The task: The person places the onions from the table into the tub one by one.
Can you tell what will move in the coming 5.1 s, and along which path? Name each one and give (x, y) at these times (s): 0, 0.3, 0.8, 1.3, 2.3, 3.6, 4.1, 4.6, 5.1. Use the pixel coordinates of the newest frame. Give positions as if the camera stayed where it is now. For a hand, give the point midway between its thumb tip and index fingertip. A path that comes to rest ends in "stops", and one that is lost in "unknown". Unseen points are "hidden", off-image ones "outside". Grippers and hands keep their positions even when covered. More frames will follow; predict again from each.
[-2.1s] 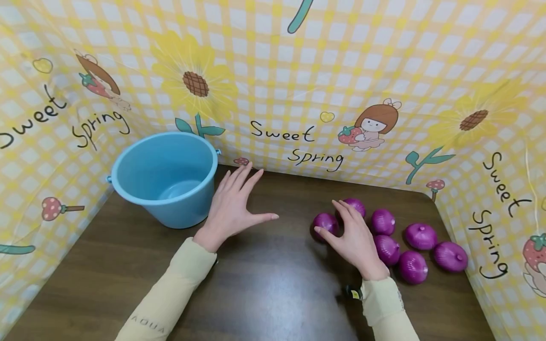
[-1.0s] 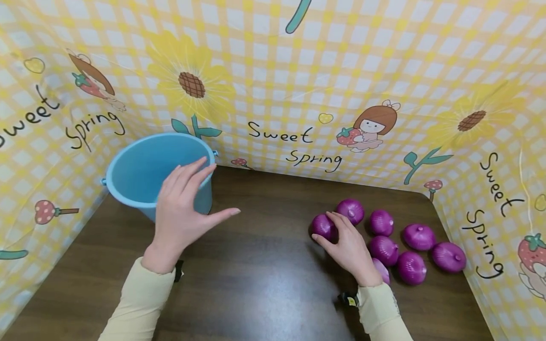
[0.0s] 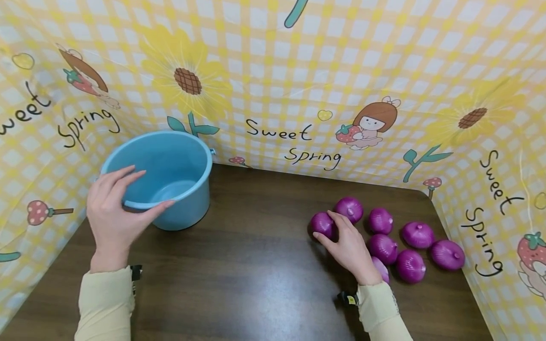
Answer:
blue plastic tub: (160, 178) (160, 178) (161, 178) (178, 177) (214, 185) (259, 207) (271, 217) (276, 223) (280, 225)
purple onion: (322, 226) (322, 226) (322, 226) (322, 226) (326, 223) (332, 219) (335, 218) (340, 213) (343, 208)
left hand: (150, 188) (146, 196) (139, 204) (155, 203) (188, 211) (224, 235) (233, 245) (238, 252) (240, 255)
right hand: (311, 221) (311, 221) (312, 220) (312, 221) (315, 218) (321, 214) (324, 214) (331, 210) (334, 202)

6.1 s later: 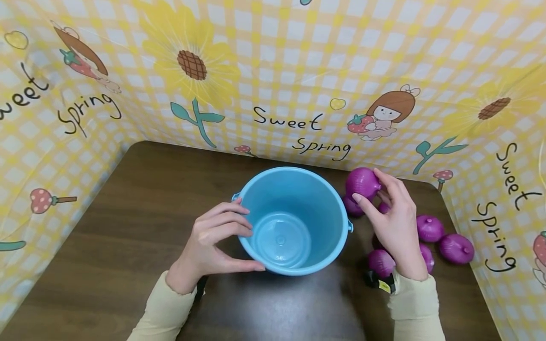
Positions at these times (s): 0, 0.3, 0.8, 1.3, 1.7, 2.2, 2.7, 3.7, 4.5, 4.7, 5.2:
purple onion: (363, 186) (363, 183) (361, 182) (353, 186) (340, 191) (324, 198) (310, 206) (281, 232) stops
right hand: (353, 183) (355, 182) (353, 181) (346, 187) (334, 192) (316, 199) (302, 207) (319, 200) (347, 190) (354, 188) (367, 180)

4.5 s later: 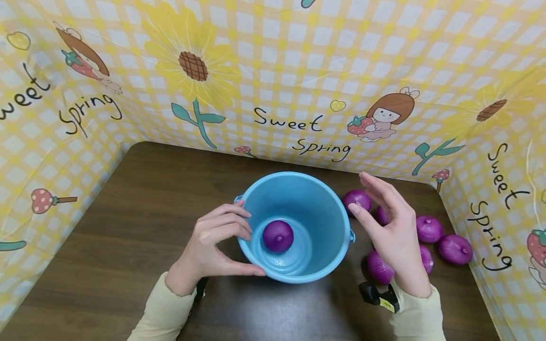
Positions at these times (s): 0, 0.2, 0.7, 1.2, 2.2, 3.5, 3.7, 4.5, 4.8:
right hand: (347, 191) (354, 189) (367, 181) (366, 173) (353, 179) (343, 194) stops

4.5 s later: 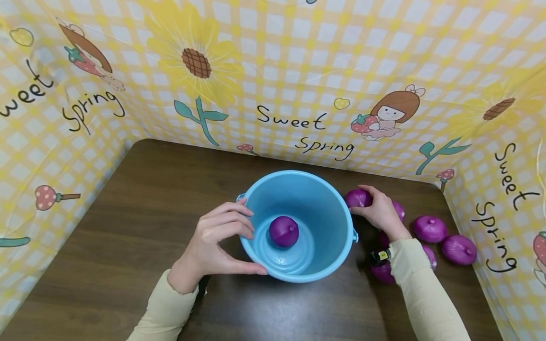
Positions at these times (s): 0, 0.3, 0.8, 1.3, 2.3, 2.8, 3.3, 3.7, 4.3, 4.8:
purple onion: (359, 201) (359, 201) (361, 199) (362, 197) (363, 190) (363, 186) (362, 184) (362, 184) (360, 185) (358, 189)
right hand: (345, 195) (345, 195) (348, 191) (348, 189) (351, 182) (349, 179) (351, 178) (352, 177) (349, 180) (347, 184)

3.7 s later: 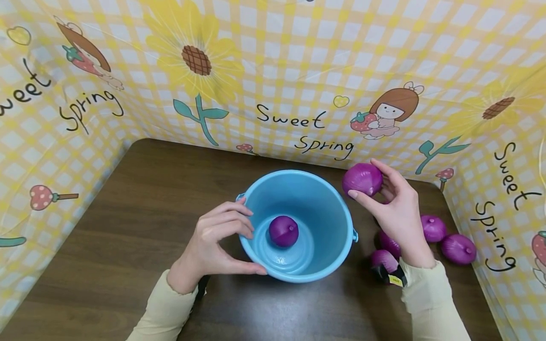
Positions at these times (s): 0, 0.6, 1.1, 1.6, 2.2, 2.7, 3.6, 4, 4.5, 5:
purple onion: (363, 182) (361, 183) (359, 186) (352, 191) (342, 202) (332, 214) (277, 254) stops
right hand: (352, 175) (350, 179) (347, 182) (342, 189) (331, 199) (319, 213) (323, 209) (331, 206) (343, 201) (354, 201)

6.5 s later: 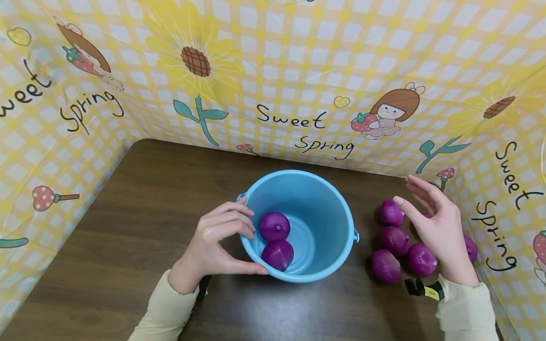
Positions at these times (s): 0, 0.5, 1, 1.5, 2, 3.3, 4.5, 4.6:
right hand: (391, 188) (397, 183) (398, 179) (393, 180) (386, 189) (381, 205) stops

